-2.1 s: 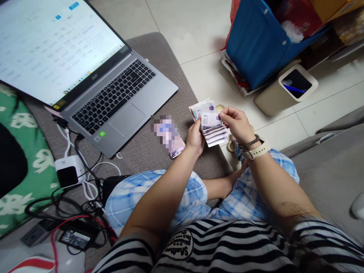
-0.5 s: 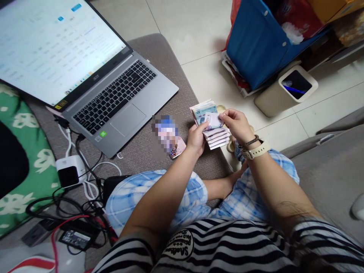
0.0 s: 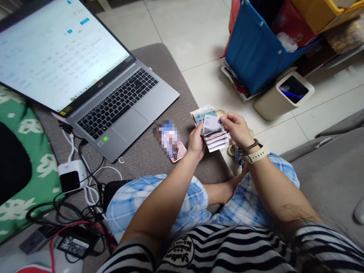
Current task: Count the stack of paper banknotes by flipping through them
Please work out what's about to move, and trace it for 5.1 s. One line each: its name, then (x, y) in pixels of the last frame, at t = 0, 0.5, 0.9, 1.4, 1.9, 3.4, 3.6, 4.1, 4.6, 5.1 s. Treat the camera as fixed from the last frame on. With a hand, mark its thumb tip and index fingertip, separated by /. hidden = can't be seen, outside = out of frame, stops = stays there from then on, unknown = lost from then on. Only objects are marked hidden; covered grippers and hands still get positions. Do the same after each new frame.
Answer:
stack of paper banknotes: (212, 128) (205, 138) (197, 157) (196, 174) (206, 163) (216, 152) stops
left hand: (203, 121)/(208, 118) (201, 128)/(204, 129) (190, 143)/(195, 141) (192, 161)/(196, 158) (203, 152)/(207, 150) (210, 143)/(213, 142) (208, 143)/(212, 140) (206, 142)/(212, 139) (214, 149)/(214, 145) (208, 142)/(213, 140)
right hand: (218, 116)/(221, 123) (214, 124)/(217, 132) (206, 151)/(209, 151) (208, 172)/(210, 168) (219, 156)/(219, 157) (228, 146)/(229, 147) (228, 148)/(228, 148) (230, 148)/(228, 150) (228, 145)/(229, 146) (229, 147)/(230, 150)

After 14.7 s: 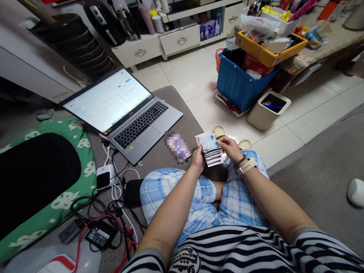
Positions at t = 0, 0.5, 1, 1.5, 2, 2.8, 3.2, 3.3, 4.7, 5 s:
left hand: (204, 143)/(208, 143) (204, 143)/(208, 143) (205, 143)/(208, 144) (209, 146)/(208, 146) (204, 143)/(208, 144) (204, 144)/(207, 144) (203, 144)/(206, 144) (203, 144)/(206, 144) (207, 146)/(205, 151) (203, 143)/(207, 144)

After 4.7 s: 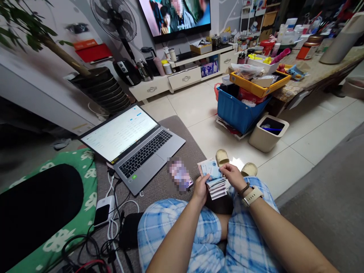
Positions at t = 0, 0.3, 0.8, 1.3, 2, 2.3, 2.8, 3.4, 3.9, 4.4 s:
left hand: (211, 174)/(209, 178) (206, 171)/(210, 171) (206, 171)/(210, 171) (206, 172)/(209, 172) (206, 172)/(210, 172) (207, 172)/(210, 172) (211, 175)/(209, 178) (208, 170)/(211, 171) stops

